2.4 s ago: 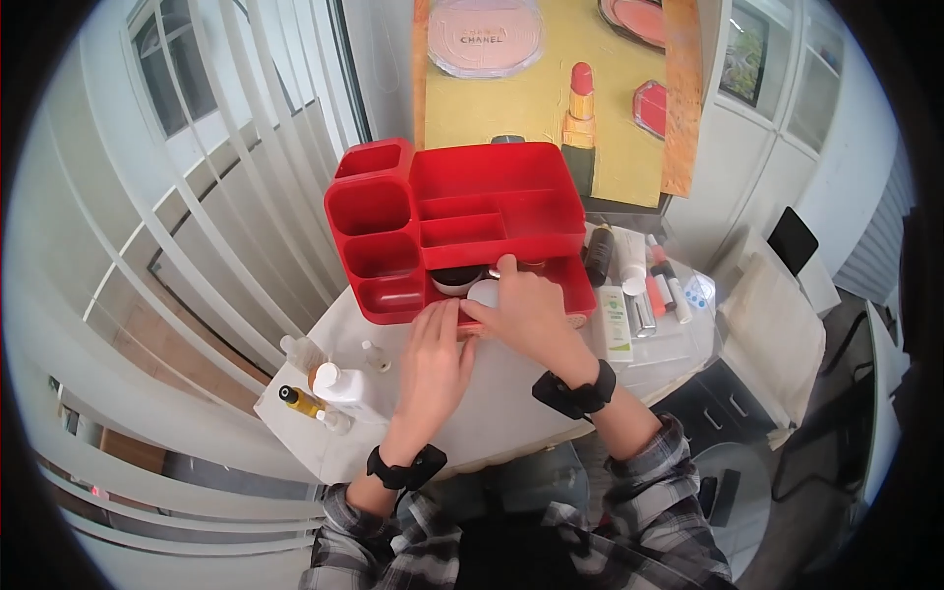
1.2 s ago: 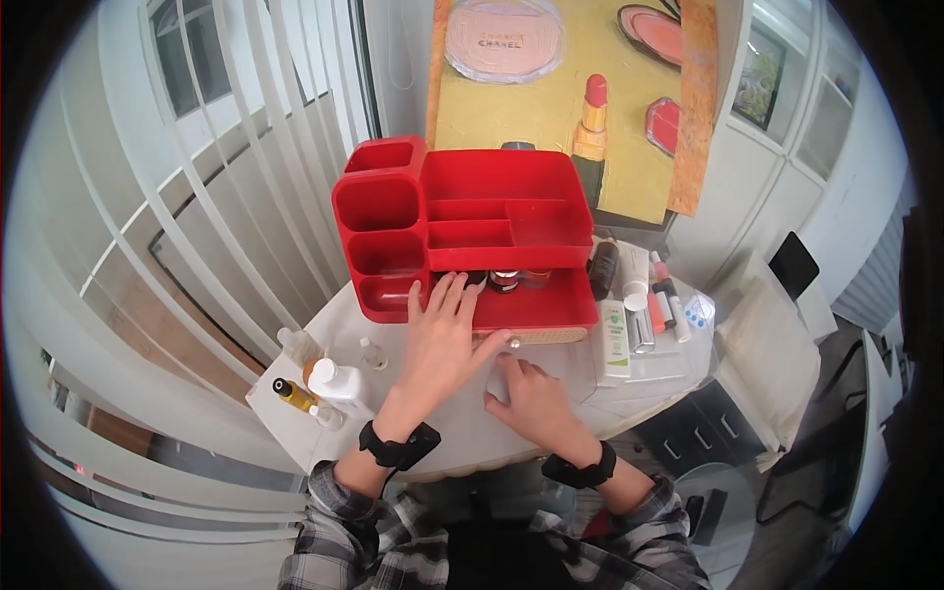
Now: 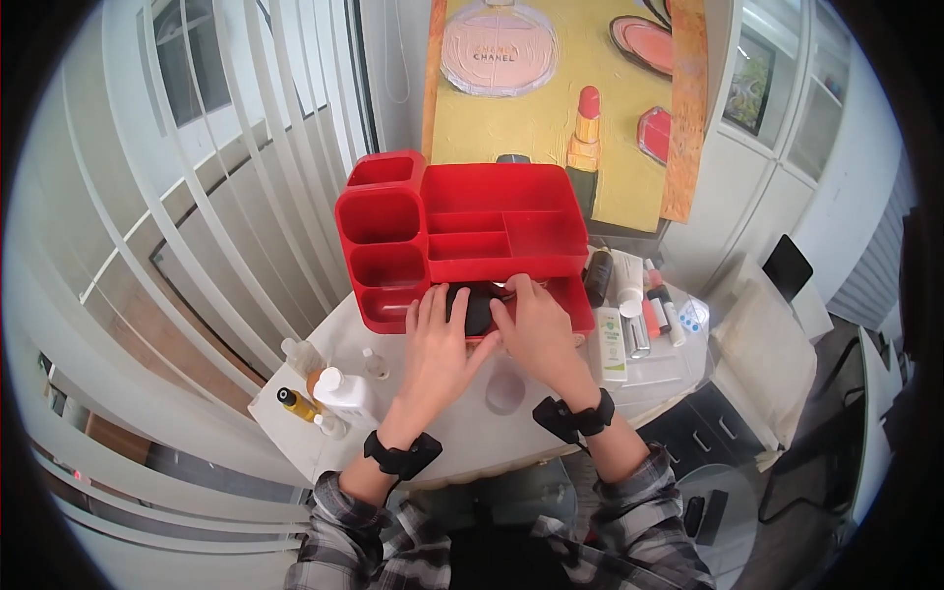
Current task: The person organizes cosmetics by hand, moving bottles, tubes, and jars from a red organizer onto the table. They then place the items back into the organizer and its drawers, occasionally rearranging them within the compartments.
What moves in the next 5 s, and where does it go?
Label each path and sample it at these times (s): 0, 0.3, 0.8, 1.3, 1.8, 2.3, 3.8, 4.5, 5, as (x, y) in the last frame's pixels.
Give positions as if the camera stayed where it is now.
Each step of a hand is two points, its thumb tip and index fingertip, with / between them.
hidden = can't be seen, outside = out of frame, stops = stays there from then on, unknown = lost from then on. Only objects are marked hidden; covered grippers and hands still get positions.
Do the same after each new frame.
wide jar with black lid: (470, 308) (473, 311) (473, 313) (473, 310) (480, 306) (484, 310) (454, 405) (444, 408) (444, 408)
small dark jar with silver lid: (501, 291) (496, 290) (492, 292) (492, 291) (502, 298) (545, 345) (511, 399) stops
small jar with yellow lid: (539, 285) (539, 285) (539, 285) (539, 285) (539, 285) (539, 285) (539, 285) (520, 287) (491, 306)
left hand: (493, 339)/(461, 290) (495, 336)/(462, 286) (483, 325)/(461, 283) (484, 327)/(460, 280) (487, 329)/(464, 284) (486, 329)/(465, 289) (466, 419)/(464, 375) (506, 360)/(488, 325) (509, 322)/(472, 289)
right hand: (498, 304)/(514, 291) (498, 303)/(515, 294) (495, 304)/(513, 295) (492, 307)/(506, 301) (500, 317)/(516, 294) (541, 363)/(571, 349) (546, 363)/(565, 350) (523, 318)/(534, 312) (526, 311)/(530, 297)

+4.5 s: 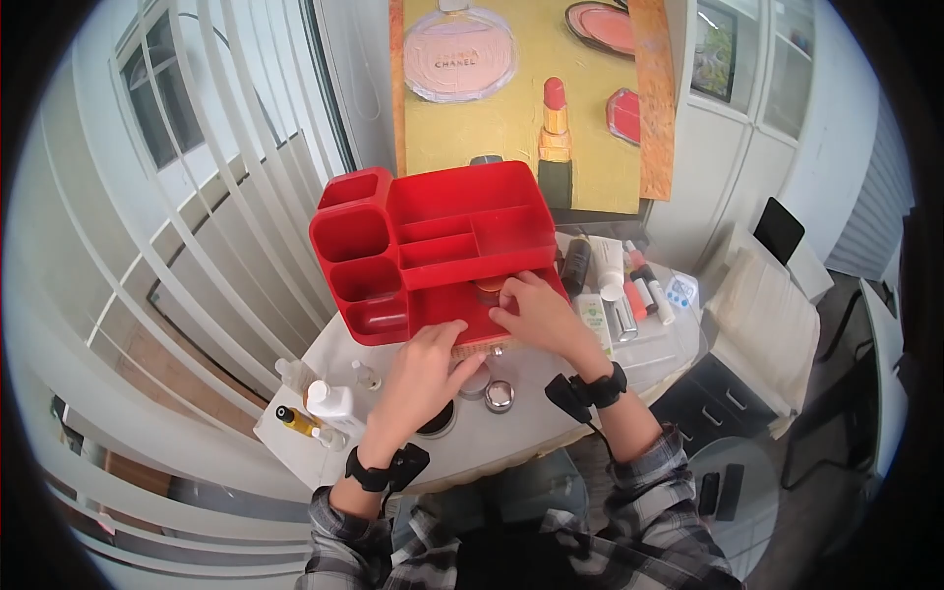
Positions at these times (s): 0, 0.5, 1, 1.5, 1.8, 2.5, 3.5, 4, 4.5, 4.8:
red drawer with woven front: (476, 314) (476, 314) (476, 314) (476, 314) (476, 314) (476, 314) (483, 301) (481, 290) stops
small jar with yellow lid: (491, 285) (465, 306) (472, 303) (474, 315) (468, 313) (445, 379) (435, 343) (434, 339) (438, 355) (440, 357)
small jar with clear pinkish lid: hidden hidden hidden (496, 297) (502, 299) (519, 336) (505, 336) (507, 309) (504, 347) (501, 350)
left hand: (481, 357)/(461, 325) (484, 320)/(447, 293) (483, 317)/(465, 275) (488, 333)/(484, 297) (477, 334)/(465, 305) (470, 392)/(453, 347) (447, 359)/(431, 316) (446, 352)/(430, 308) (444, 369)/(436, 338) (445, 372)/(436, 341)
right hand: (498, 315)/(509, 307) (502, 307)/(505, 293) (500, 308)/(490, 304) (518, 318)/(514, 310) (499, 318)/(513, 294) (520, 346)/(528, 326) (505, 347)/(509, 322) (504, 320)/(511, 295) (505, 359)/(503, 333) (503, 363)/(504, 335)

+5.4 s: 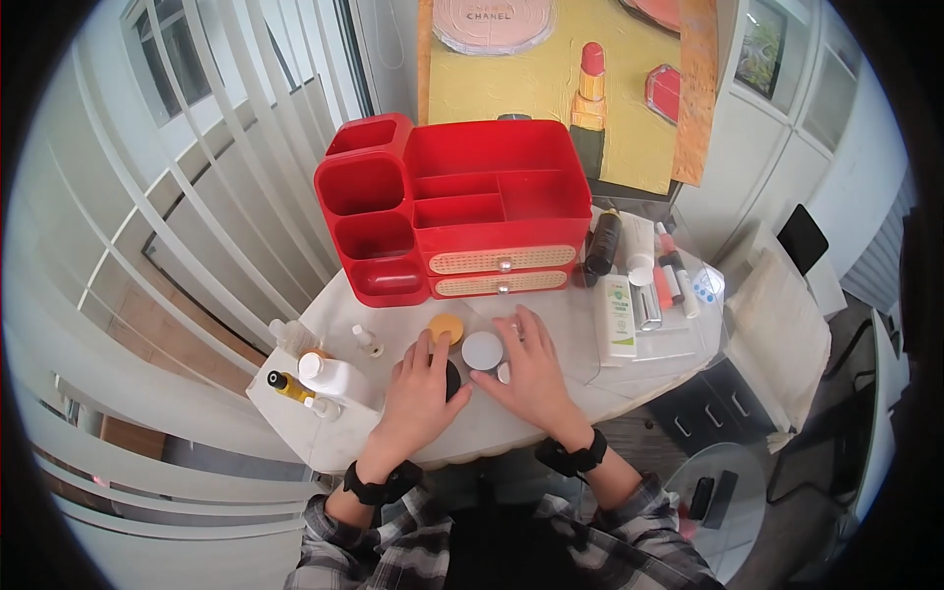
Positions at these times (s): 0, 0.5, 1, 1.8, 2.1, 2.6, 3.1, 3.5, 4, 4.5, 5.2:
wide jar with black lid: (447, 382) (444, 366) (436, 363) (428, 362) (429, 364) (432, 365) (434, 366) (443, 371) (451, 362) (545, 335) (579, 327)
left hand: (463, 388)/(442, 334) (461, 370)/(449, 329) (457, 375)/(439, 335) (454, 379)/(409, 330) (454, 380)/(410, 334) (456, 383)/(414, 336) (456, 386)/(416, 336) (461, 389)/(425, 337) (478, 384)/(437, 329) (522, 314)/(507, 260) (506, 318)/(513, 298)
right hand: (478, 374)/(500, 322) (473, 365)/(489, 321) (479, 365)/(498, 319) (483, 362)/(499, 322) (480, 364)/(498, 324) (480, 365)/(497, 322) (480, 367)/(490, 325) (481, 366)/(490, 323) (475, 393)/(480, 338) (504, 360)/(571, 311) (537, 356)/(604, 306)

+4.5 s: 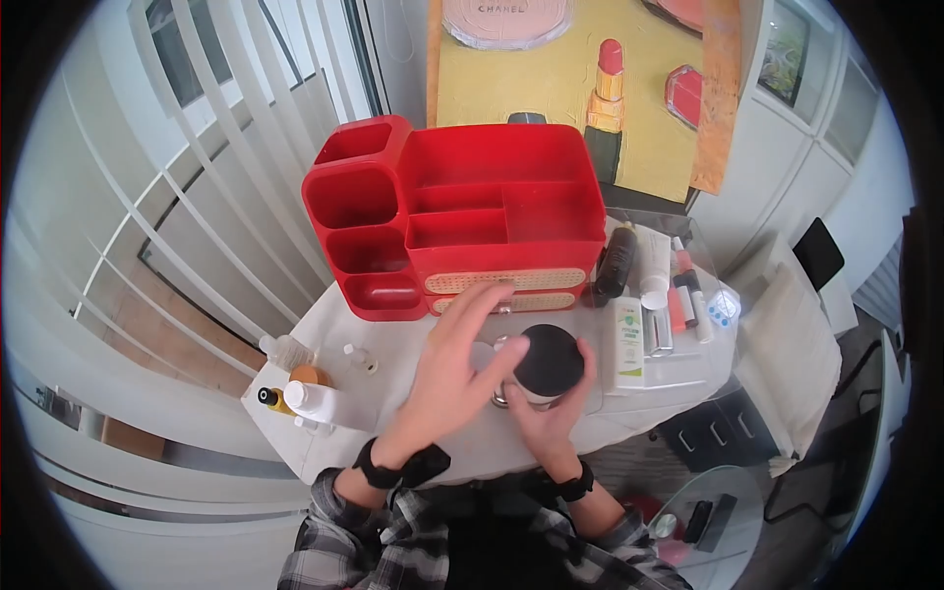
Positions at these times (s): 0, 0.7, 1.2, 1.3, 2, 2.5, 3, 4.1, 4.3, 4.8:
red drawer with woven front: (509, 280) (507, 298) (481, 317) stops
wide jar with black lid: (547, 364) (583, 363) (509, 285) (494, 286) (468, 295) (466, 295) (454, 281) stops
small dark jar with silver lid: (501, 395) (501, 395) (501, 395) (501, 395) (501, 395) (501, 395) (501, 395) (512, 384) (511, 384) (524, 404)
small jar with clear pinkish lid: (508, 347) (508, 347) (508, 347) (508, 347) hidden hidden hidden (490, 368) (489, 367) (484, 395)
left hand: (521, 351)/(507, 291) (504, 350)/(513, 329) (421, 316)/(404, 296) (426, 315)/(407, 294) (418, 313)/(417, 300) stops
right hand: (501, 390)/(576, 341) (534, 396)/(612, 346) (468, 312)/(521, 265) (450, 316)/(504, 269) (425, 325)/(477, 285) (454, 324)/(494, 311) (461, 338)/(469, 324) (498, 385)/(505, 350) (497, 384)/(506, 352) (500, 407)/(509, 374)

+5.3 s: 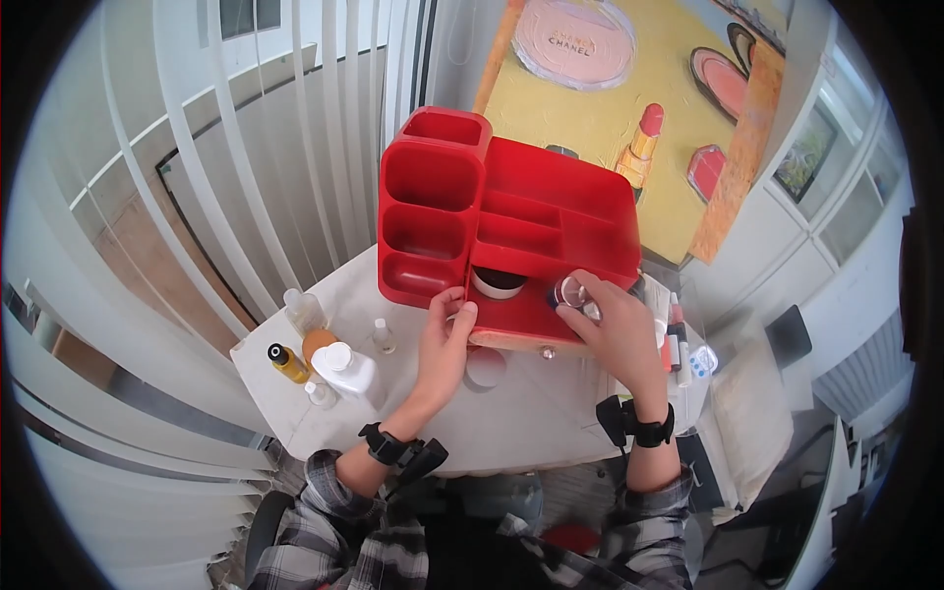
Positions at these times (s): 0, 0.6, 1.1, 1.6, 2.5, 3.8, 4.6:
small dark jar with silver lid: (592, 311) (579, 318) (570, 322) (557, 313) (569, 294) stops
small jar with clear pinkish lid: (568, 294) (545, 308) (535, 297) stops
small clear bottle with white cap: (383, 336) (383, 336) (383, 336) (383, 336) (383, 336) (518, 306) (504, 304)
right hand: (565, 311)/(577, 282) (545, 318)/(550, 302) (558, 323)/(576, 299) (557, 319)/(567, 305) (409, 410)/(409, 377) (521, 293)/(525, 270) (516, 307)/(523, 284)

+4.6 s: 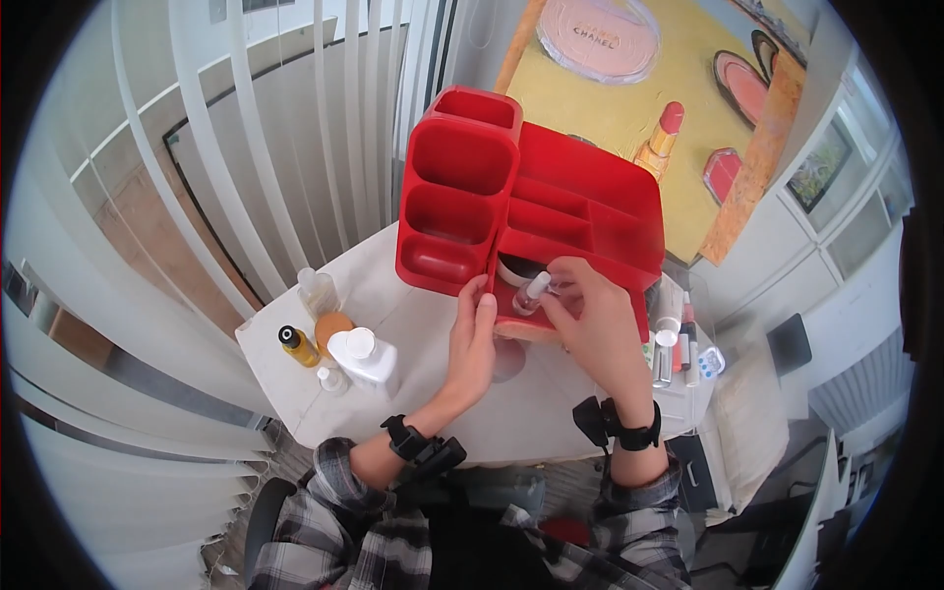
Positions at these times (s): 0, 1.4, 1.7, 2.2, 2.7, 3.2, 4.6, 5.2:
small jar with yellow lid: hidden hidden (485, 338) (486, 339) (486, 341) (487, 343) (540, 290) (537, 294)
small clear bottle with white cap: (531, 294) (550, 379) (567, 382) (653, 391) stops
left hand: (481, 296)/(484, 280) (472, 287)/(477, 278) (458, 296)/(466, 273) (478, 325)/(472, 314) (483, 337)/(475, 318) (480, 364)/(482, 321) (542, 309)/(534, 270) (535, 311)/(522, 293)
right hand: (547, 298)/(555, 275) (552, 380)/(552, 363) (550, 387)/(553, 372) (663, 347)/(669, 339) (682, 359)/(689, 352) (523, 409)/(553, 373) (542, 381)/(557, 360) (501, 393)/(521, 363)

